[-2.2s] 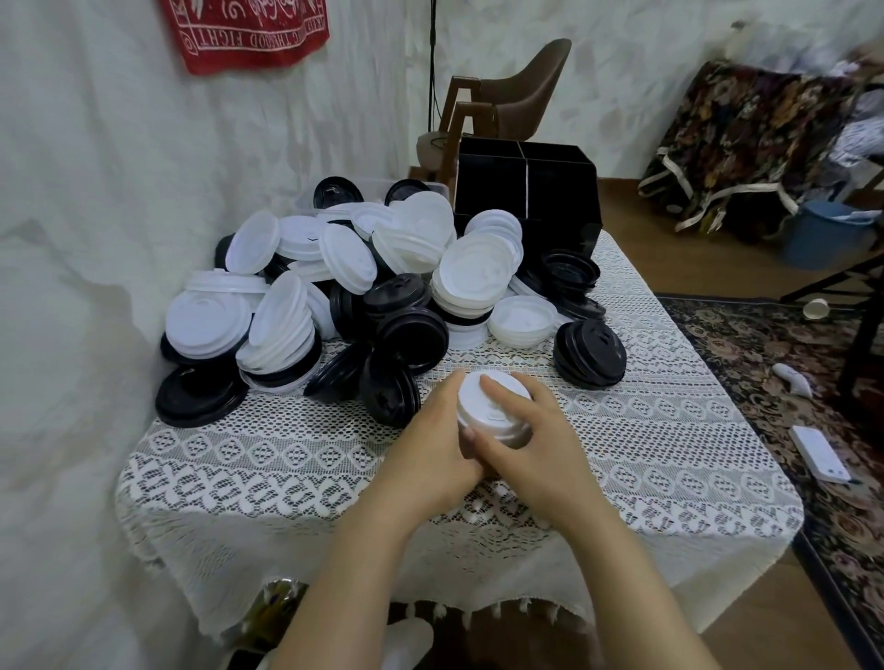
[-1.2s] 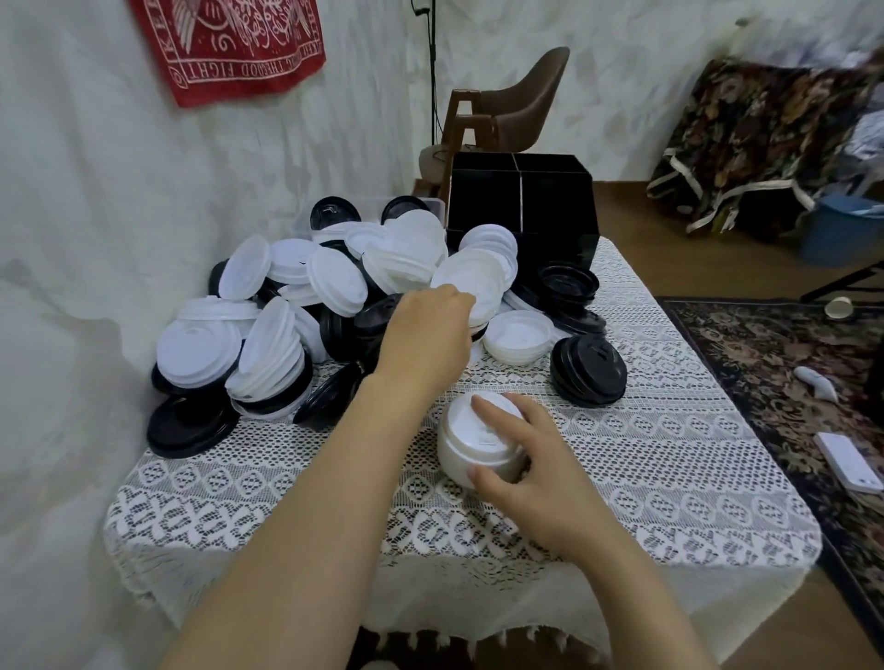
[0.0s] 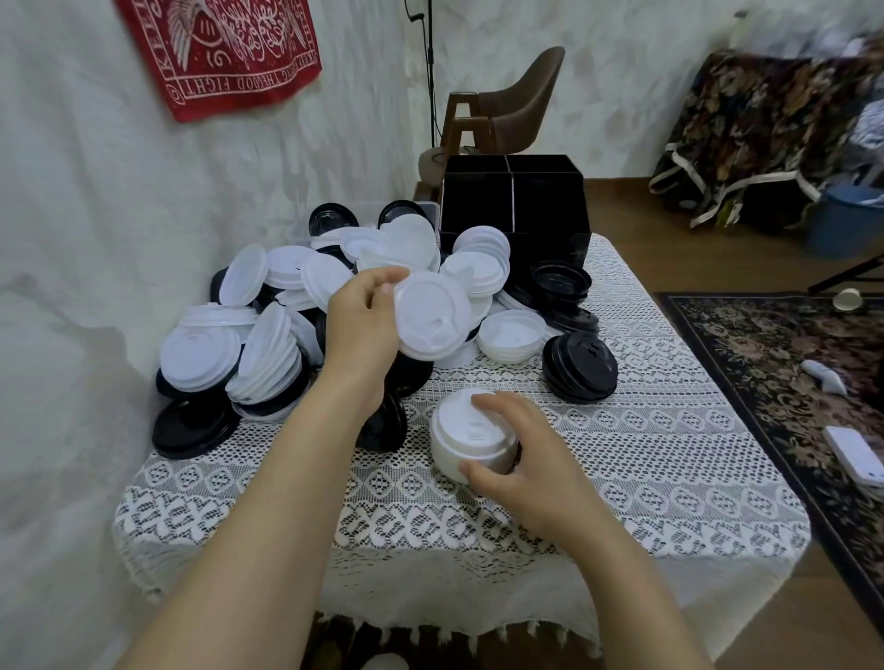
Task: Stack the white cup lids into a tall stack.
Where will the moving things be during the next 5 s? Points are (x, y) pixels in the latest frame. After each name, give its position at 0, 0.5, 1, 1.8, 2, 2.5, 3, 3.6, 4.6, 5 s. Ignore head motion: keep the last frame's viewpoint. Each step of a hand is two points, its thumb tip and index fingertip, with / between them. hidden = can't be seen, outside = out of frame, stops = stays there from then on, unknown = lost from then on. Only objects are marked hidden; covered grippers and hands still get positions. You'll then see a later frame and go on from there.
white cup lid: (430, 315) (436, 380) (443, 383) (471, 413) (477, 418) (475, 420) (475, 417) (476, 418) (474, 419) hidden
white cup lid: hidden (497, 377) (497, 377) (497, 377) (497, 377) (497, 377) (502, 381) (556, 412) (556, 402) (467, 412)
left hand: (383, 287)/(412, 275) (467, 441)/(424, 337) (467, 423)/(432, 333) (471, 440)/(462, 369) (470, 445)/(472, 380) (483, 449)/(472, 383) (481, 453)/(470, 385) (480, 450)/(471, 384) (488, 463)/(474, 388) (492, 472)/(454, 367)
right hand: (460, 465)/(467, 394) (457, 466)/(467, 394) (460, 469)/(474, 392) (459, 476)/(473, 392) (454, 479)/(477, 386) (476, 463)/(481, 385) (528, 417)/(523, 361) (548, 442)/(574, 425) (548, 430)/(560, 367) (463, 450)/(461, 391)

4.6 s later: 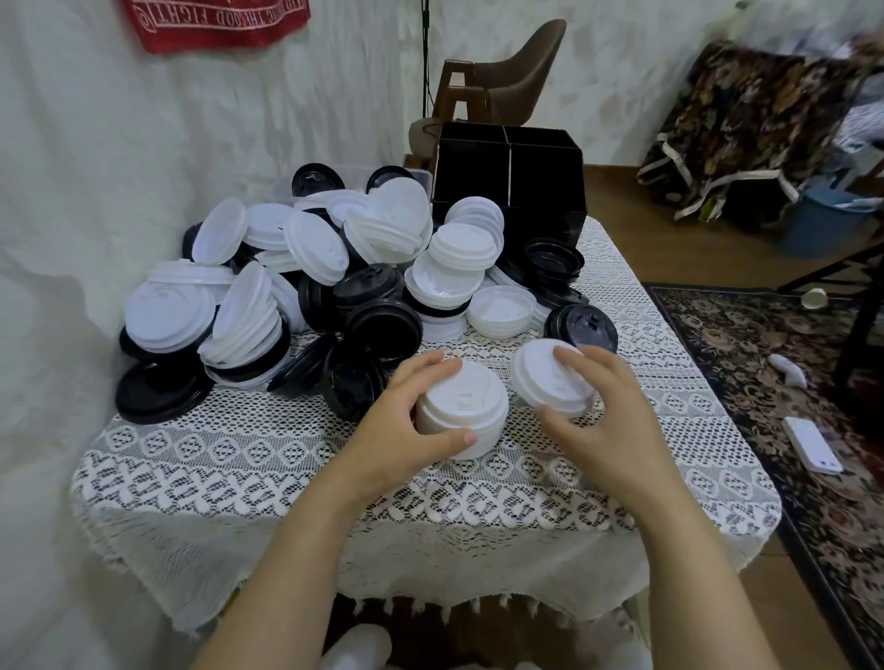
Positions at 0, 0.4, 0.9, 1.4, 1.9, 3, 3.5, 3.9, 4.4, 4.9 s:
white cup lid: (550, 377) (461, 382) stops
white cup lid: (441, 283) (441, 283) (441, 283) (441, 283) (457, 283) (454, 283) (462, 273) (426, 262) (431, 287) (361, 310)
left hand: (475, 437)/(464, 361) (479, 446)/(444, 338) (476, 445)/(454, 348) (442, 395)/(449, 326) (423, 300)/(440, 292) (463, 323)/(451, 234) (485, 298)/(467, 224) (396, 237)/(452, 243) (433, 309)/(446, 259) (342, 306)/(363, 265)
right hand: (536, 406)/(552, 344) (451, 423)/(451, 363) (452, 426)/(450, 373) stops

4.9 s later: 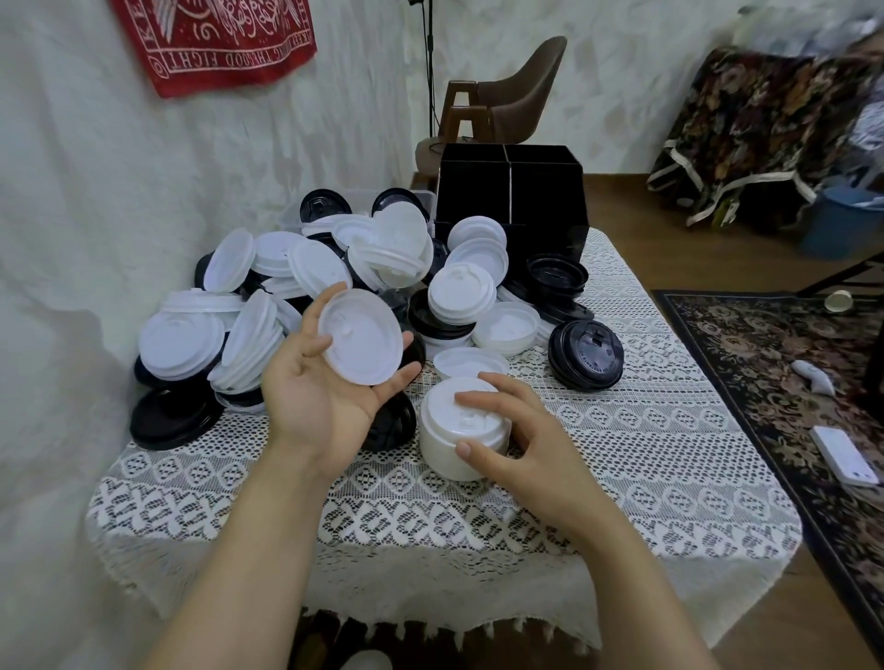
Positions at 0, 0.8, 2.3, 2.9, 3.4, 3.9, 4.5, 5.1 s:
white cup lid: (360, 336) (429, 366) (470, 404) (474, 410) stops
white cup lid: (471, 362) (471, 362) (471, 362) (471, 362) (471, 362) (462, 361) (549, 408) (547, 417)
left hand: (342, 333)/(362, 291) (459, 410)/(431, 309) (481, 432)/(477, 365) (484, 437)/(468, 372) (489, 433)/(473, 371) (474, 445)/(470, 375) stops
right hand: (452, 446)/(450, 400) (454, 450)/(457, 388) (472, 431)/(475, 369) (473, 438)/(469, 377) (472, 432)/(468, 376) (505, 414)/(483, 376) (571, 423)/(579, 399) (531, 438)/(556, 381)

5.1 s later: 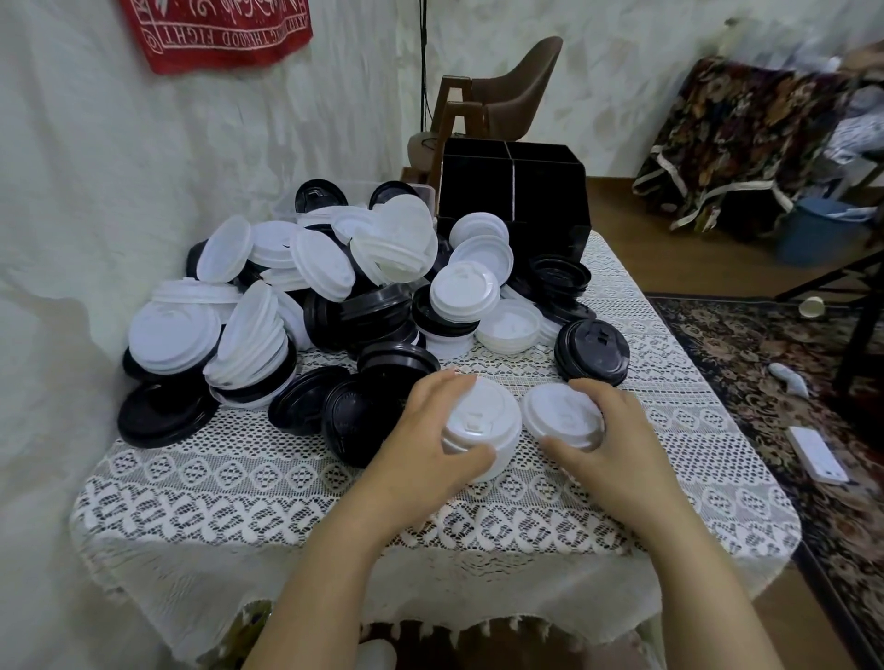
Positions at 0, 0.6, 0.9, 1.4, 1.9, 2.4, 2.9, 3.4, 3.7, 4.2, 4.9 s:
white cup lid: (562, 416) (480, 402) stops
bunch of white cup lids: (249, 333) (249, 333) (249, 333) (249, 333) (249, 333) (256, 325) (282, 277) (374, 343) (376, 347) (367, 338) (395, 333)
left hand: (489, 447)/(478, 370) (487, 465)/(447, 346) (478, 463)/(457, 357) (468, 435)/(468, 368) (358, 355)/(361, 309) (260, 372)/(247, 346) (275, 295)/(247, 272) (351, 330)/(355, 300) (398, 377)/(352, 309) (390, 357)/(346, 305) (425, 368)/(376, 299)
right hand: (537, 437)/(562, 379) (456, 444)/(471, 381) (453, 455)/(469, 386) (465, 439)/(464, 392) (470, 442)/(466, 397) stops

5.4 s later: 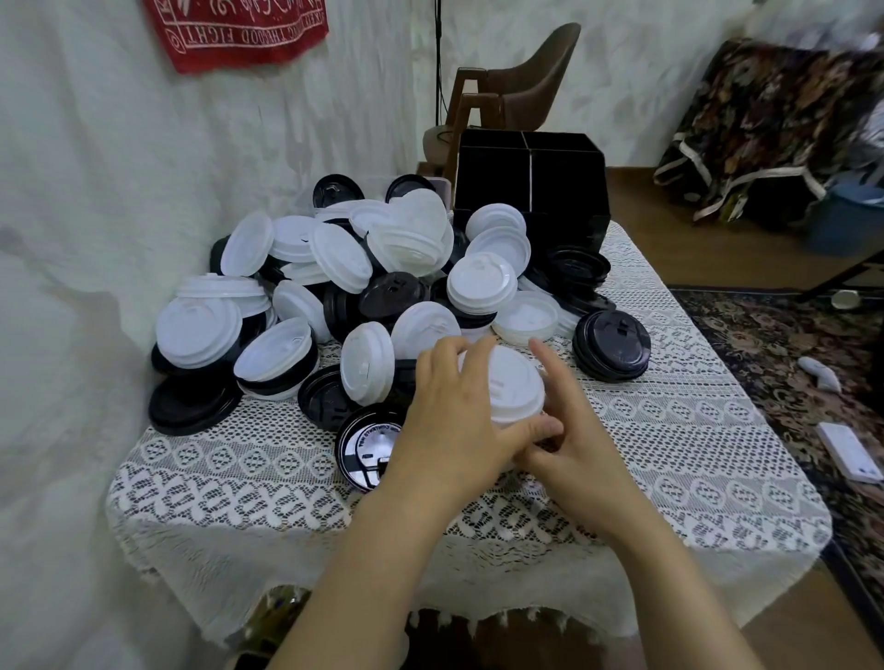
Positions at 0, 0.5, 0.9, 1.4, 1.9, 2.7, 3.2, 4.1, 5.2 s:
stack of white cup lids: (511, 423) (504, 421) (497, 420) (488, 417) (489, 417) (505, 425) (492, 419) stops
bunch of white cup lids: (506, 384) (504, 395) (497, 395) (491, 397) (491, 396) hidden hidden hidden hidden
white cup lid: (367, 362) (367, 362) (367, 362) (367, 362) (363, 352) (507, 393) (492, 389) stops
white cup lid: (424, 330) (424, 330) (424, 330) (424, 330) (424, 330) (424, 330) (436, 339) (454, 353) (434, 345)
left hand: (566, 417)/(500, 319) (524, 422)/(492, 334) (513, 427)/(485, 339) (418, 356)/(442, 323) (391, 363)/(337, 320) (522, 429)/(515, 342) (484, 400)/(493, 338) (444, 362)/(449, 363) (402, 292)/(413, 289)
right hand: (499, 448)/(519, 350) (509, 446)/(512, 357) (504, 412)/(495, 363) (471, 418)/(493, 362) (465, 431)/(495, 365) (531, 419)/(525, 343) (505, 419)/(503, 361) (478, 430)/(489, 367) (472, 430)/(486, 362)

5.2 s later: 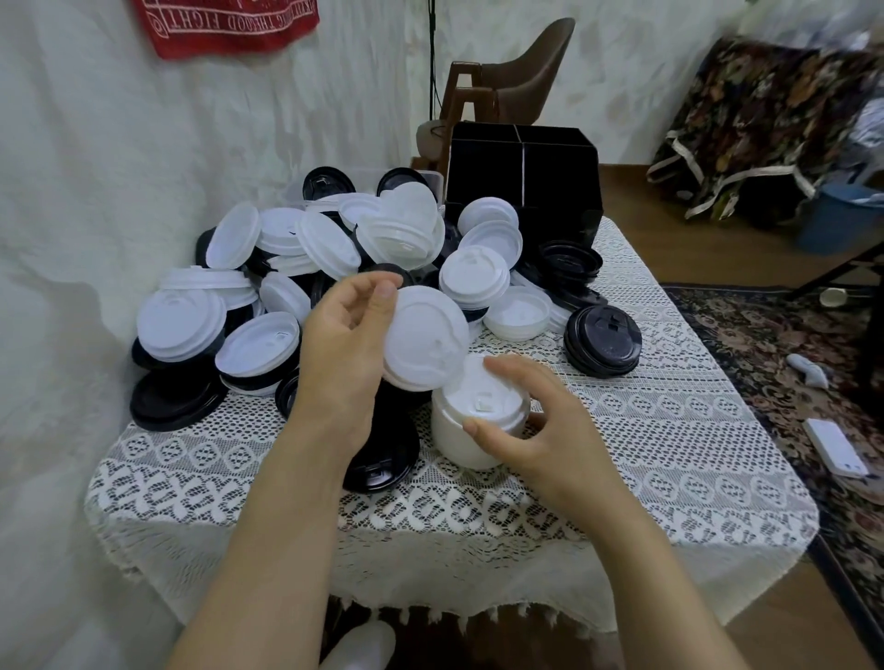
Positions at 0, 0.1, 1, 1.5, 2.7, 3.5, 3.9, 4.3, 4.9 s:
stack of white cup lids: (478, 413) (479, 417) (472, 421) (477, 414) (491, 410) (521, 391) (472, 375) (462, 369) (464, 372)
white cup lid: (421, 338) (426, 344) (496, 370) (481, 384) (489, 382) (521, 372) (472, 358) (462, 354) (463, 357)
translucent white cup lid: (518, 312) (518, 312) (518, 312) (518, 312) (518, 312) (518, 312) (518, 312) (507, 308) (551, 361)
left hand: (390, 285)/(401, 282) (402, 289)/(415, 288) (414, 314)/(440, 306) (448, 378)/(468, 344) (460, 407)/(475, 336) (552, 418)/(489, 326) (503, 398)/(454, 324) (493, 398)/(451, 332) (494, 396)/(440, 319)
right hand: (461, 426)/(476, 357) (460, 422)/(477, 356) (469, 410)/(488, 340) (451, 425)/(470, 357) (465, 458)/(471, 364) (517, 452)/(524, 348) (543, 368)/(533, 322) (533, 353)/(531, 348) (577, 367)/(578, 345)

